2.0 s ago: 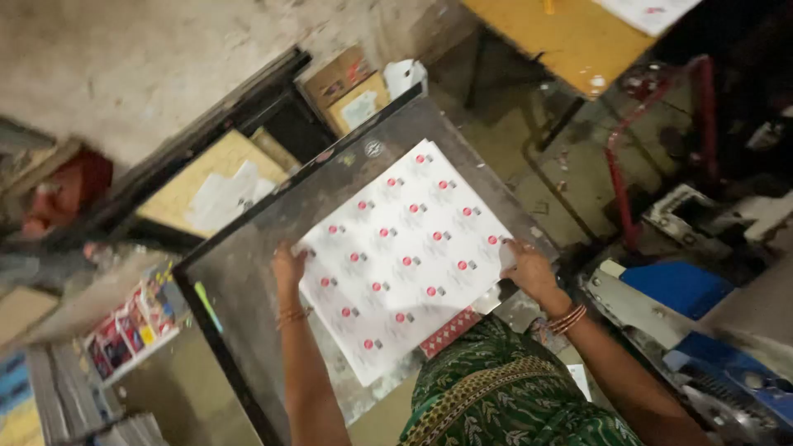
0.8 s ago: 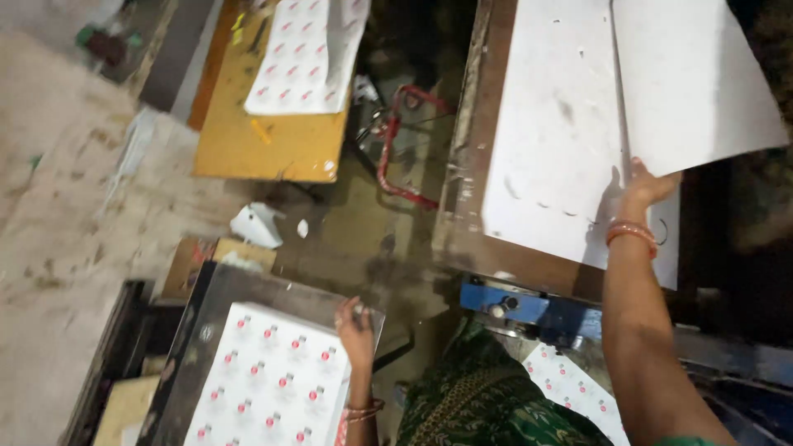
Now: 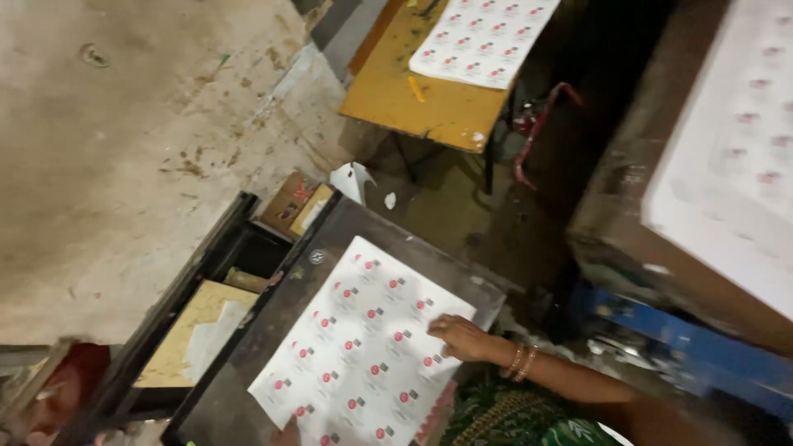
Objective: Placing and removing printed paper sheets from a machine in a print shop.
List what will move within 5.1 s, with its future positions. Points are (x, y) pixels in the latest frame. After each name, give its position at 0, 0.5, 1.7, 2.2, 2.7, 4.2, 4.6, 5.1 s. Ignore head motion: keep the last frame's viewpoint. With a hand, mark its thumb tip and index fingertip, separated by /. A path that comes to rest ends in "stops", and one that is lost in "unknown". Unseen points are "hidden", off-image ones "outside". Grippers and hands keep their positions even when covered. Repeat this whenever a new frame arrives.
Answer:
printed label sheet: (362, 347) (379, 352) (352, 344) (352, 344) hidden hidden hidden hidden
printed label sheet: (758, 118) hidden outside (470, 234) (363, 375) (388, 333) (388, 333) hidden
printed label sheet: hidden hidden hidden (729, 130) hidden outside (499, 241) (371, 357)
left hand: (282, 388)/(266, 391) (283, 365)/(275, 364) (455, 292)/(448, 281) (397, 301)/(399, 305) (291, 402)/(266, 404) (491, 284)/(482, 268) (426, 310)/(423, 305) (295, 406)/(281, 419)
right hand: (445, 357)/(427, 333) (478, 324)/(458, 291) (752, 221)/(790, 217) (493, 313)/(484, 295) (471, 381)/(438, 330) outside (476, 330)/(463, 312) (447, 358)/(434, 326)

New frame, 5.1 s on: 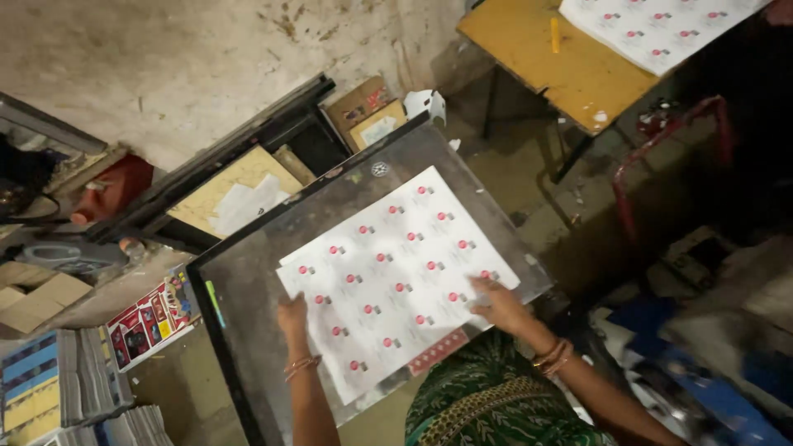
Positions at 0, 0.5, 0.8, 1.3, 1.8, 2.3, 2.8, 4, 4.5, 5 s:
printed label sheet: (394, 279) (402, 274) (412, 251) (412, 251) (412, 251) hidden hidden hidden hidden hidden
printed label sheet: hidden hidden hidden outside (714, 257) (425, 254) (404, 257) (382, 263) (382, 263) hidden
printed label sheet: hidden hidden hidden hidden outside hidden hidden outside (568, 225) (393, 286)
left hand: (302, 290)/(285, 295) (306, 247)/(304, 246) (358, 245)/(346, 234) (527, 239)/(523, 224) (588, 258)/(587, 253) (335, 279)/(334, 274) (302, 245)/(299, 241) (553, 261)/(552, 249) (465, 248)/(457, 245) (301, 301)/(284, 304)
right hand: (468, 312)/(469, 278) (504, 301)/(512, 267) (541, 310)/(550, 285) outside (612, 281)/(638, 253) (512, 290)/(508, 271) (515, 287)/(518, 247) outside (568, 299)/(568, 279) (483, 331)/(480, 299)

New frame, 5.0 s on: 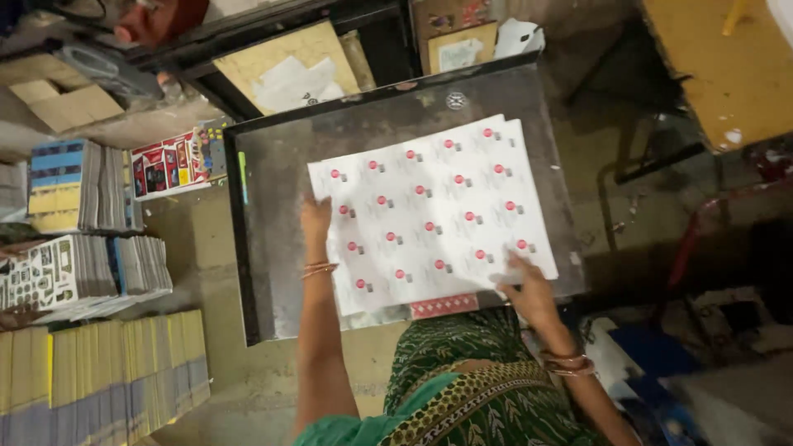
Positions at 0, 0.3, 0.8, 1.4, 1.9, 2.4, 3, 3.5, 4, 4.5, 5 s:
printed label sheet: (424, 213) (430, 220) (441, 198) (441, 198) (441, 198) hidden hidden hidden hidden hidden hidden
printed label sheet: outside outside outside outside (724, 214) (420, 219) (429, 225) (406, 185) (406, 185) (406, 185) hidden
printed label sheet: hidden hidden hidden hidden outside hidden hidden hidden outside (682, 239) (448, 214)
left hand: (328, 196)/(311, 193) (338, 165)/(330, 160) (427, 176)/(421, 158) (588, 237)/(596, 220) (555, 211)/(553, 209) (329, 207)/(316, 203) (338, 168)/(336, 167) (551, 229)/(554, 209) (582, 248)/(590, 229) (496, 221)/(489, 228) (336, 194)/(311, 186)
right hand: (499, 284)/(508, 254) (515, 290)/(543, 239) (552, 299)/(569, 283) outside (607, 294)/(622, 270) (495, 290)/(501, 265) (528, 292)/(554, 263) (759, 378)/(747, 377) outside (544, 295)/(554, 265) (509, 280)/(523, 234)

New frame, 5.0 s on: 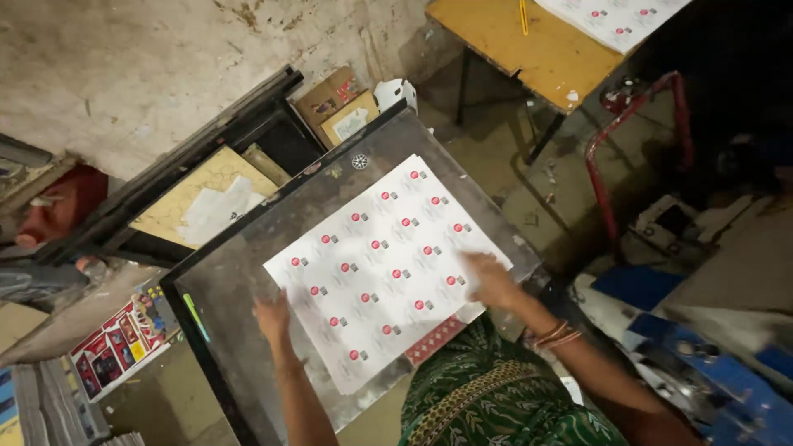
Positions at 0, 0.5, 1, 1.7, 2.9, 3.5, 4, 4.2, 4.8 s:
printed label sheet: (384, 266) (397, 275) (468, 237) (468, 237) hidden hidden hidden hidden hidden
printed label sheet: hidden hidden hidden (706, 217) (412, 278) (599, 246) (599, 246) (599, 246) hidden
printed label sheet: hidden hidden hidden outside hidden hidden outside (637, 187) (398, 276)
left hand: (285, 291)/(258, 295) (292, 263)/(279, 253) (498, 235)/(492, 215) (547, 218)/(542, 211) (301, 261)/(285, 255) (468, 224)/(466, 210) (542, 253)/(533, 235) (532, 257)/(523, 232) (295, 297)/(271, 297)
right hand: (470, 298)/(461, 252) (503, 291)/(510, 256) (740, 302)/(729, 300) (571, 253)/(581, 234) (507, 286)/(509, 249) outside (755, 258)/(751, 249) (547, 269)/(537, 251) (473, 308)/(470, 268)

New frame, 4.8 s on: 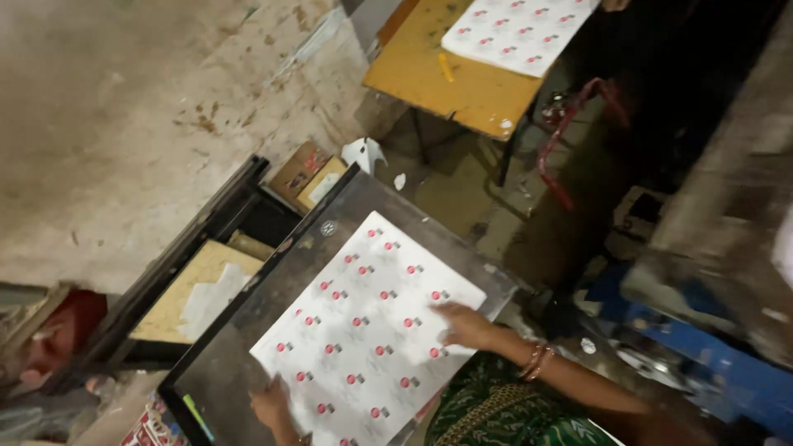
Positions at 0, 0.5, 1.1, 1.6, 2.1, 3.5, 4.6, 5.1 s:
printed label sheet: (365, 328) (375, 337) (353, 298) (353, 298) (353, 298) hidden hidden hidden
printed label sheet: hidden hidden hidden outside (406, 249) (351, 325) (355, 329) (396, 288)
left hand: (280, 371)/(258, 376) (281, 337)/(270, 330) (426, 278)/(418, 265) (497, 272)/(489, 258) (339, 305)/(331, 309) (269, 329)/(265, 329) (266, 333)/(265, 337) unknown
right hand: (443, 342)/(431, 305) (480, 314)/(469, 282) (638, 292)/(627, 288) (704, 220)/(751, 219) (472, 302)/(469, 289) (469, 311)/(464, 283) (471, 307)/(469, 290) (482, 327)/(485, 316)

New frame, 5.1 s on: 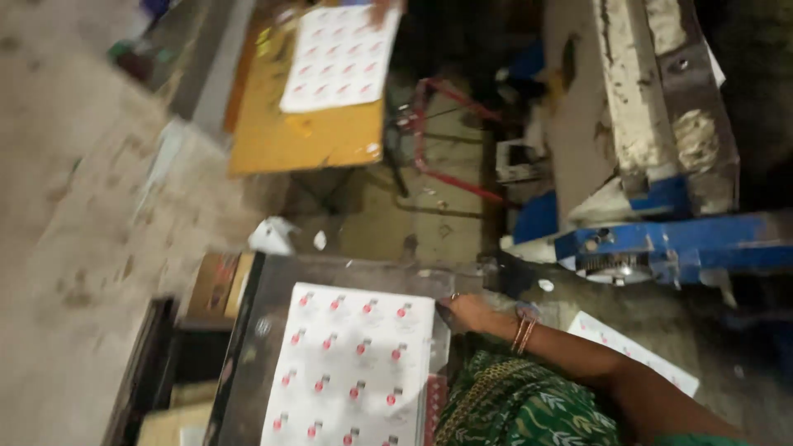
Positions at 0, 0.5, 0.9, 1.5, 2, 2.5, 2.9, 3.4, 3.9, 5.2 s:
printed label sheet: hidden hidden hidden (553, 89) (346, 318) (347, 391) (355, 387) (344, 327) (344, 327) hidden
printed label sheet: hidden hidden hidden hidden hidden hidden hidden hidden (601, 39) (357, 371)
right hand: (454, 319)/(451, 308) (506, 298)/(502, 296) (616, 174)/(607, 181) (498, 167)/(512, 143) (424, 303)/(411, 295) (447, 315)/(410, 283) (444, 314)/(425, 284) (566, 195)/(559, 199) (546, 118)/(576, 93) (440, 310)/(421, 276)

